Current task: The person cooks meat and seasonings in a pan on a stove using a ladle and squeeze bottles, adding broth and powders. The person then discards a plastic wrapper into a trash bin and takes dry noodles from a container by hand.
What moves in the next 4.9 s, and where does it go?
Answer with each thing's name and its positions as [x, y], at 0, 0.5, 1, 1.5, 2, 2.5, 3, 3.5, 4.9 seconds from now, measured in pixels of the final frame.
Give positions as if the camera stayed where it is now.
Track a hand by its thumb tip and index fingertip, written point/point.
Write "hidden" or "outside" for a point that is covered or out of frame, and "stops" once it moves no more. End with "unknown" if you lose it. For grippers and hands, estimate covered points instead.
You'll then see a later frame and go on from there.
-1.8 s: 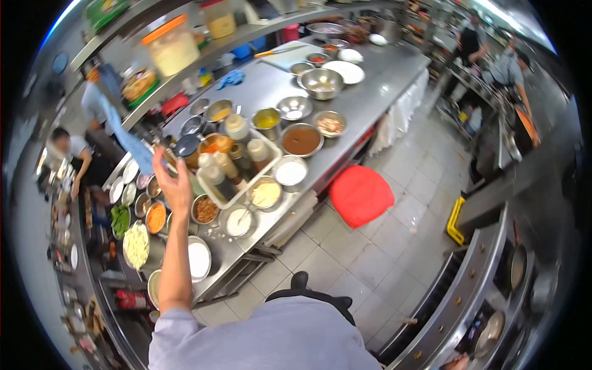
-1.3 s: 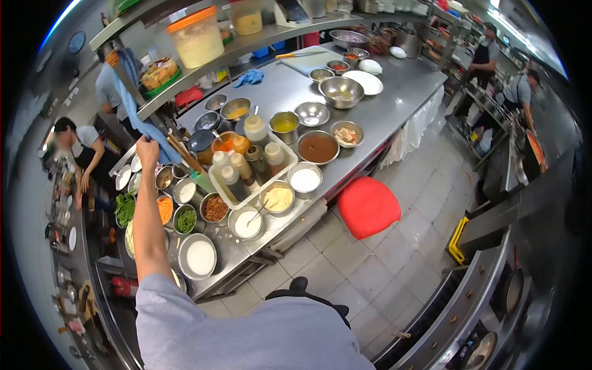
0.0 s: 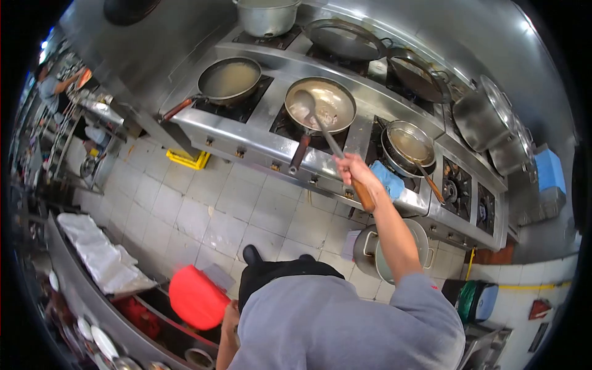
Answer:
long steel ladle with wooden handle: [333, 144] [322, 152] [332, 138] [343, 138] [337, 133] [337, 146] [322, 146] [325, 140] [334, 130]
left hand: [241, 305]/[239, 300] [181, 274]/[182, 271] [204, 282]/[206, 278] [205, 286]/[207, 282] [208, 287]/[210, 283] [207, 285]/[208, 282] [206, 285]/[208, 283] [207, 289]/[208, 287] [204, 284]/[206, 282]
right hand: [338, 159]/[336, 159] [323, 168]/[322, 169] [331, 152]/[332, 151] [340, 156]/[343, 154] [334, 147]/[338, 145] [334, 164]/[338, 160] [328, 164]/[327, 162] [327, 156]/[329, 155] [355, 154]/[356, 142]

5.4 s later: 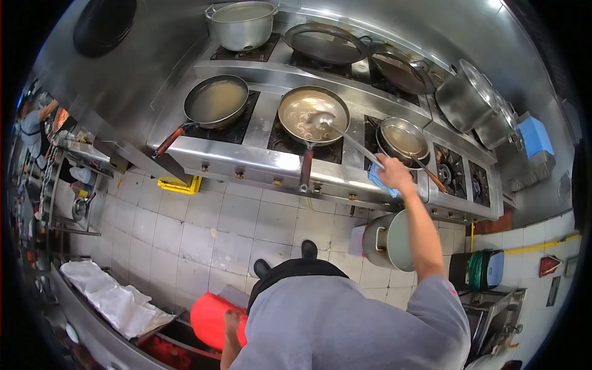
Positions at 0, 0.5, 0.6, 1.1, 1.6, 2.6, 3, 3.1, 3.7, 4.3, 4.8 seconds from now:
long steel ladle with wooden handle: [359, 148] [336, 156] [337, 161] [334, 156] [336, 156] [362, 150] [356, 156] [353, 158] [336, 160] stops
small steel bowl for meat pieces: hidden hidden hidden hidden hidden outside outside outside outside outside [170, 348]
left hand: [234, 310]/[237, 307] [232, 310]/[232, 310] [237, 315]/[237, 314] [229, 307]/[228, 305] [257, 249]/[257, 245] [308, 166]/[304, 167] [293, 181]/[291, 182] [282, 210]/[281, 210] outside outside [183, 355]/[183, 352]
right hand: [379, 169]/[379, 156] [345, 173]/[344, 173] [345, 178]/[343, 177] [339, 175]/[339, 172] [343, 174]/[341, 172] [369, 171]/[368, 160] [364, 178]/[360, 170] [363, 180]/[361, 171] [331, 169]/[335, 177] [324, 177]/[324, 180] [334, 174]/[337, 175]

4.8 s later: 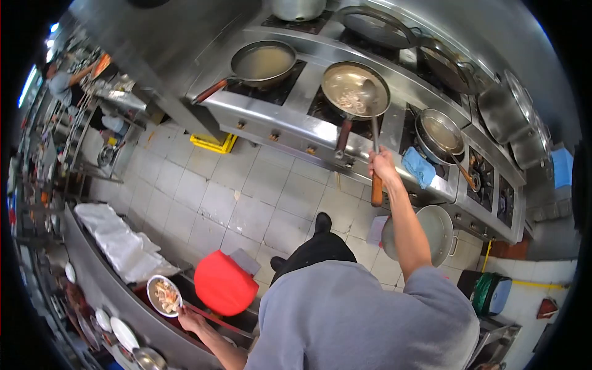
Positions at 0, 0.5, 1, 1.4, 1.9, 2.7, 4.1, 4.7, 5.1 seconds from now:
long steel ladle with wooden handle: [375, 134] [386, 125] [382, 125] [388, 135] [398, 136] [379, 143] [398, 134] [391, 138] [385, 130]
small steel bowl for meat pieces: [165, 296] [220, 148] [298, 70] [355, 66] [367, 65] [210, 212] hidden hidden hidden
left hand: [177, 305]/[177, 302] [214, 172]/[213, 179] [281, 82]/[277, 87] [342, 74]/[344, 70] [351, 73]/[353, 69] [211, 226]/[211, 231] [358, 132]/[357, 143] [350, 131]/[349, 141] [348, 130]/[347, 139]
right hand: [370, 146]/[372, 149] [388, 143]/[387, 141] [381, 144]/[381, 142] [386, 160]/[391, 152] [401, 166]/[407, 151] [373, 162]/[373, 159] [394, 161]/[395, 162] [390, 154]/[394, 154] [382, 143]/[387, 146]

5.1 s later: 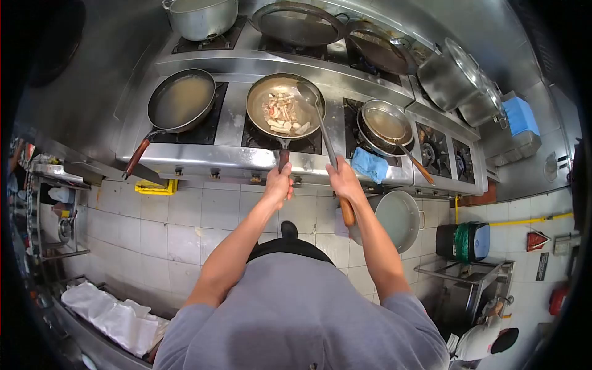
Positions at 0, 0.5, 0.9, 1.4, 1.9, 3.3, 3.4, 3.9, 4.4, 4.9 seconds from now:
long steel ladle with wooden handle: [328, 148] [344, 133] [356, 143] [316, 131] [357, 138] [339, 140] [335, 137] [345, 146] [329, 144] [326, 140]
right hand: [328, 165]/[334, 164] [366, 153]/[369, 142] [376, 159]/[378, 150] [328, 147]/[333, 141] [382, 155]/[381, 144] [360, 162]/[362, 153] [351, 161]/[356, 153] [362, 162]/[363, 152] [347, 170]/[349, 162] [325, 157]/[330, 153]

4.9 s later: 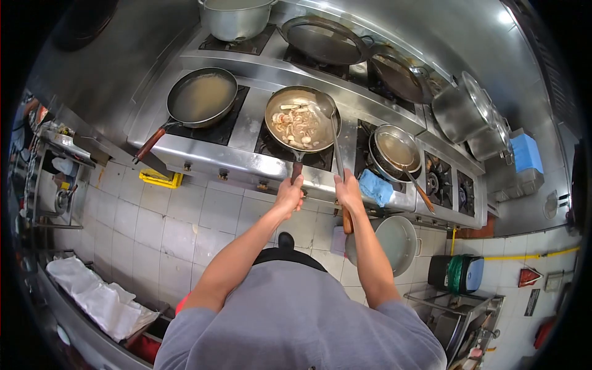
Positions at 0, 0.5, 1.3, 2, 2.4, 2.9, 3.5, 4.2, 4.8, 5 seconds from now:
long steel ladle with wooden handle: [338, 157] [363, 149] [347, 148] [380, 151] [344, 158] [338, 159] [346, 159] [339, 164] [352, 161] [331, 181]
right hand: [335, 174]/[339, 171] [384, 172]/[386, 161] [356, 173]/[360, 165] [404, 171]/[406, 165] [361, 182]/[364, 172] [341, 178]/[345, 173] [357, 179]/[360, 174] [354, 193]/[357, 184] [342, 197]/[345, 206] [330, 206]/[332, 215]

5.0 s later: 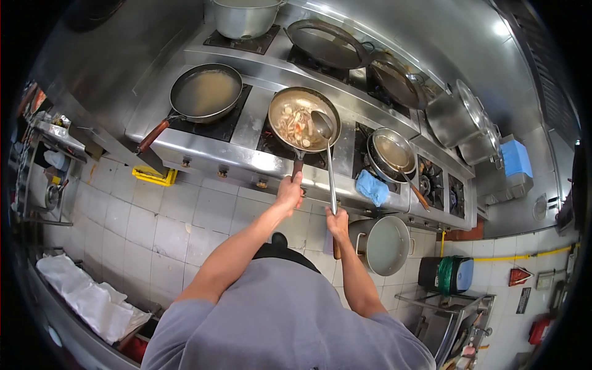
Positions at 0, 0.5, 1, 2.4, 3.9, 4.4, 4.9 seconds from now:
long steel ladle with wooden handle: [331, 180] [335, 175] [355, 165] hidden hidden [344, 155] [347, 171]
dark sauce squeeze bottle: hidden hidden hidden hidden hidden [170, 307] [240, 158]
left hand: [300, 173]/[301, 184] [297, 169]/[299, 180] [292, 177]/[299, 184] outside unknown
right hand: [331, 204]/[332, 213] [327, 202]/[330, 213] [354, 182]/[356, 182] [331, 164]/[342, 172] unknown

